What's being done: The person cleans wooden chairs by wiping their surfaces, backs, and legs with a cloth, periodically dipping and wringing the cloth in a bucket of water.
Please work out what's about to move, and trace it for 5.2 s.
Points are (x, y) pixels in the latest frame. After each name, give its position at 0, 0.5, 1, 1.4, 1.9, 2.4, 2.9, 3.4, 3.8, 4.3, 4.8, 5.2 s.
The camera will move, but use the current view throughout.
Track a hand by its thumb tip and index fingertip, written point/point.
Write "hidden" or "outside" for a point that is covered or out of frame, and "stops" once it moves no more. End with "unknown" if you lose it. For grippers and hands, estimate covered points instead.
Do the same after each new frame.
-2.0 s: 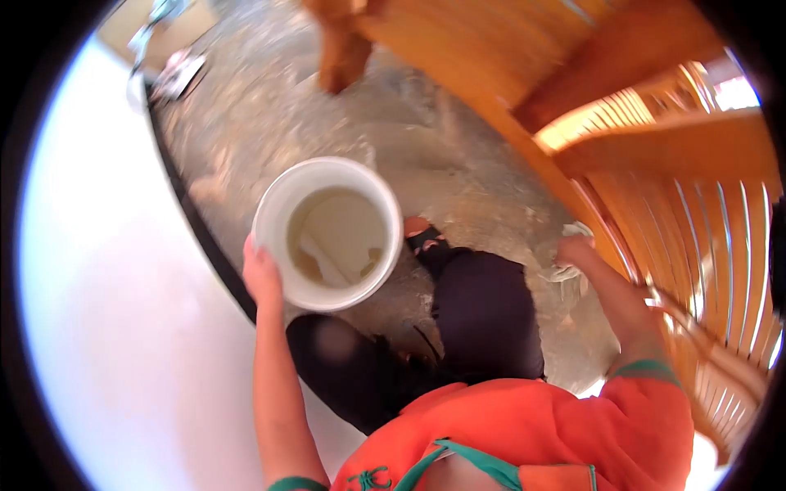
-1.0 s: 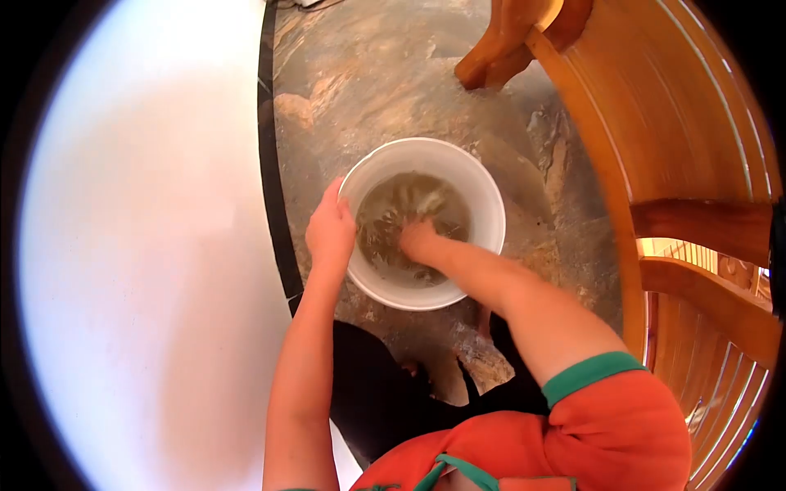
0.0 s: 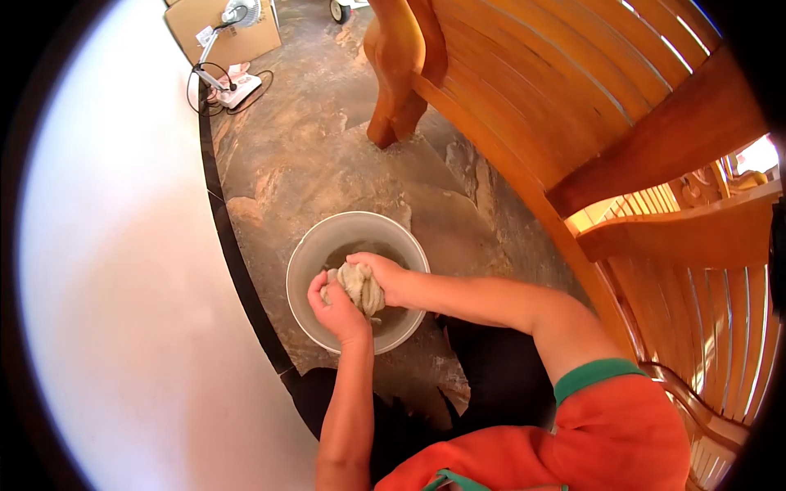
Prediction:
pale yellowish cleaning cloth: (357, 287) (352, 282) (360, 288) (352, 298) (354, 294) (364, 218) (415, 122) (424, 124) (399, 143) (414, 112) (487, 181) (571, 300)
left hand: (334, 281)/(327, 272) (384, 301)/(381, 289) (358, 266)/(354, 273) (306, 267)/(326, 278) (308, 261)/(324, 265) (312, 201)/(319, 193) (301, 264)/(290, 249) (306, 270)/(290, 255) (311, 267)/(291, 250) unknown
right hand: (347, 258)/(341, 269) (348, 262)/(343, 278) (351, 262)/(346, 276) (336, 262)/(328, 283) (341, 267)/(344, 272) (373, 224)/(355, 205) (415, 112)/(415, 113) (428, 110)/(434, 111) (399, 137)/(404, 139) (420, 104)/(420, 104) (505, 175)/(507, 170) (583, 305)/(591, 298)

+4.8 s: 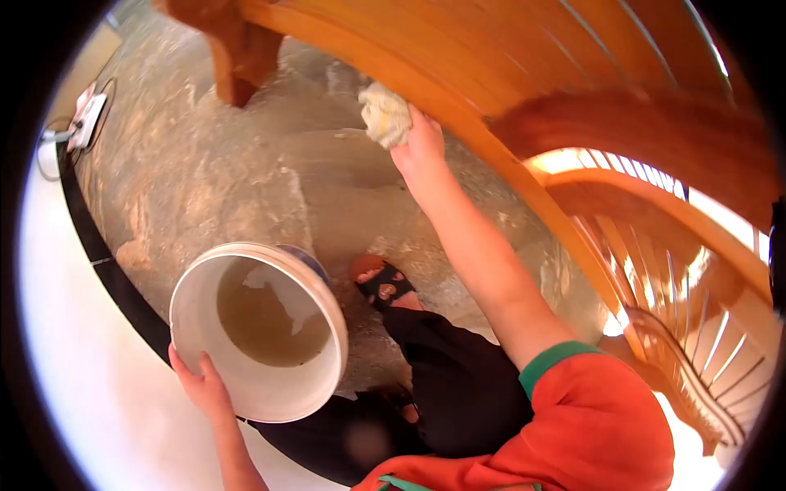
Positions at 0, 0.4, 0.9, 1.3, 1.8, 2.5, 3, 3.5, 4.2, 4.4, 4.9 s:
pale yellowish cleaning cloth: (386, 114) (539, 245) (572, 298) (616, 322) (578, 286) (608, 306) (588, 301) (588, 293) (580, 294) (628, 325) (637, 270)
right hand: (412, 99)/(415, 88) (555, 251)/(564, 238) (596, 306)/(600, 302) (622, 321)/(627, 316) (601, 299)/(608, 286) (628, 315)/(630, 305) (619, 312)/(619, 305) (613, 290)/(611, 285) (587, 306)/(592, 285) (627, 332)/(633, 323) (657, 283)/(649, 263)

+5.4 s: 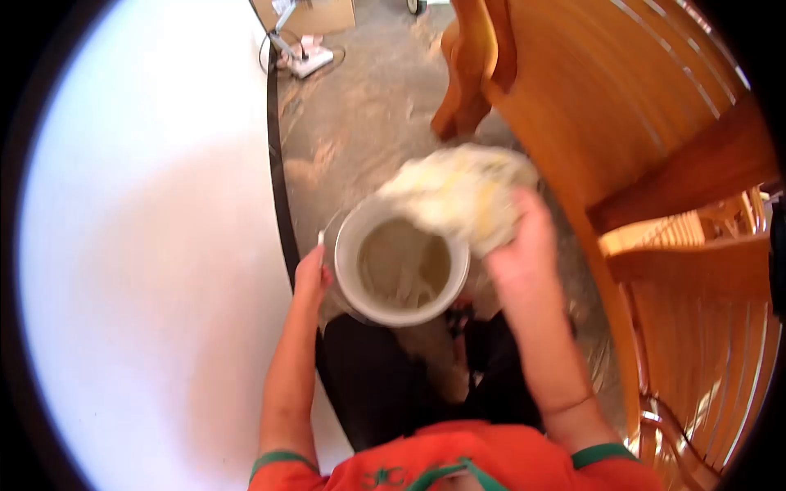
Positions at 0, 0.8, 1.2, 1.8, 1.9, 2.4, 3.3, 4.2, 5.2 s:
white plastic bucket with blue label: (402, 260) (407, 224) (387, 223) (349, 189) (333, 163) (285, 64) outside outside (373, 6)
pale yellowish cleaning cloth: (461, 196) (367, 214) (449, 193) hidden hidden hidden outside (457, 14) (452, 45)
left hand: (319, 244)/(326, 254) (350, 226)/(357, 224) (385, 218)/(387, 227) (336, 158)/(332, 179) (312, 127)/(315, 152) (283, 53)/(279, 76) outside/(275, 5) outside/(323, 2) (359, 1)/(354, 3)
right hand: (514, 189)/(503, 170) (378, 211)/(381, 197) (470, 185)/(468, 170) unknown

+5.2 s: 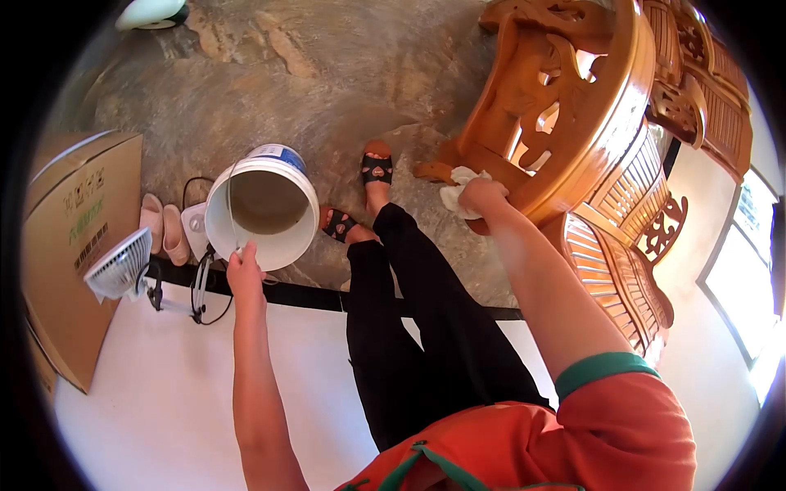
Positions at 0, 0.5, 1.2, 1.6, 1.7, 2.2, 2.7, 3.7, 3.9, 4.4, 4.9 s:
white plastic bucket with blue label: (263, 209) (262, 207) (262, 211) (261, 209) (260, 206) (253, 206) (231, 147) outside hidden hidden outside
pale yellowish cleaning cloth: (462, 193) (435, 162) (450, 149) (527, 132) (511, 126) (613, 141) (594, 241) (682, 188) (736, 110) (730, 123) (707, 67)
left hand: (249, 240)/(252, 250) (240, 238)/(243, 253) (231, 244)/(239, 256) (226, 238)/(232, 246) (231, 233)/(235, 243) (227, 232)/(226, 250) (232, 59)/(230, 81) unknown
right hand: (468, 201)/(475, 196) (443, 162)/(450, 160) (456, 156)/(463, 149) (513, 152)/(511, 136) (532, 153)/(527, 132) (608, 184)/(628, 155) (594, 272)/(589, 261) (688, 197)/(674, 197) (745, 139)/(734, 133) (737, 134)/(728, 126) (720, 77)/(708, 76)

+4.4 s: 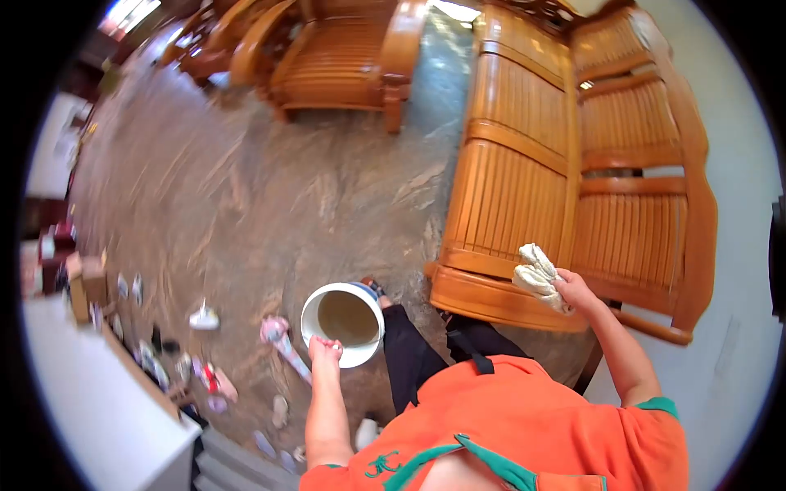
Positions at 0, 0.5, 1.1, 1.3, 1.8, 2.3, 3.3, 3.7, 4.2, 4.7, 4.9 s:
white plastic bucket with blue label: (343, 323) (322, 265) (314, 253) (313, 254) (318, 240) stops
pale yellowish cleaning cloth: (540, 277) (494, 282) (497, 253) (509, 243) (524, 232) (526, 232) (502, 124) (520, 184) (527, 70) outside outside
left hand: (317, 335)/(319, 340) (293, 263)/(297, 266) (288, 246)/(289, 248) (286, 258)/(287, 259) (416, 148)/(416, 145) (546, 159)/(549, 156) (478, 105)/(472, 104) (460, 84)/(453, 86) (523, 63)/(522, 66) outside outside
right hand: (551, 282)/(543, 275) (504, 289)/(504, 283) (505, 257)/(509, 253) (514, 249)/(517, 246) (525, 235)/(526, 241) (519, 225)/(529, 241) (500, 131)/(504, 124) (510, 188)/(523, 191) (531, 74)/(525, 78) (530, 40)/(538, 45) (531, 54)/(542, 56)

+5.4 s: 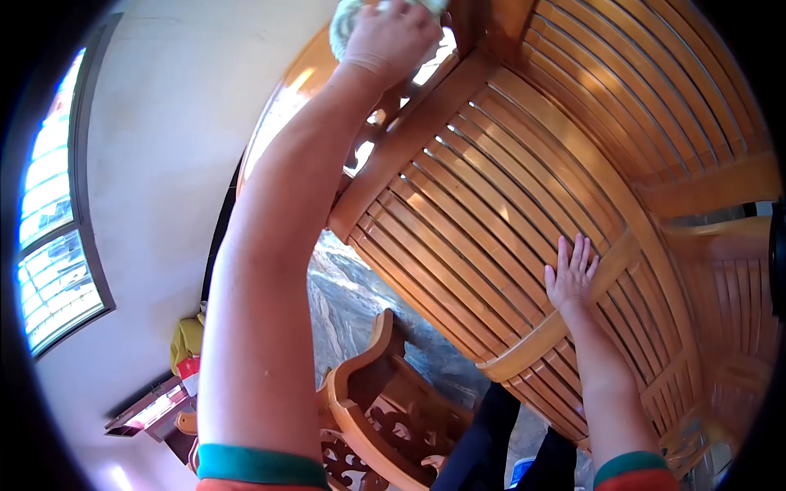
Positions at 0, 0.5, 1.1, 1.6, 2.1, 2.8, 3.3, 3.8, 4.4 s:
pale yellowish cleaning cloth: (362, 18) (309, 190) (468, 211) (413, 247) (527, 325) (531, 158) (654, 295) (664, 341) (631, 464)
left hand: (419, 46)/(416, 38) (334, 210)/(333, 200) (459, 227)/(459, 219) (432, 268)/(428, 265) (524, 347)/(526, 345) (538, 151)/(528, 147) (645, 307)/(645, 301) (667, 345)/(662, 339) (626, 469)/(626, 470)

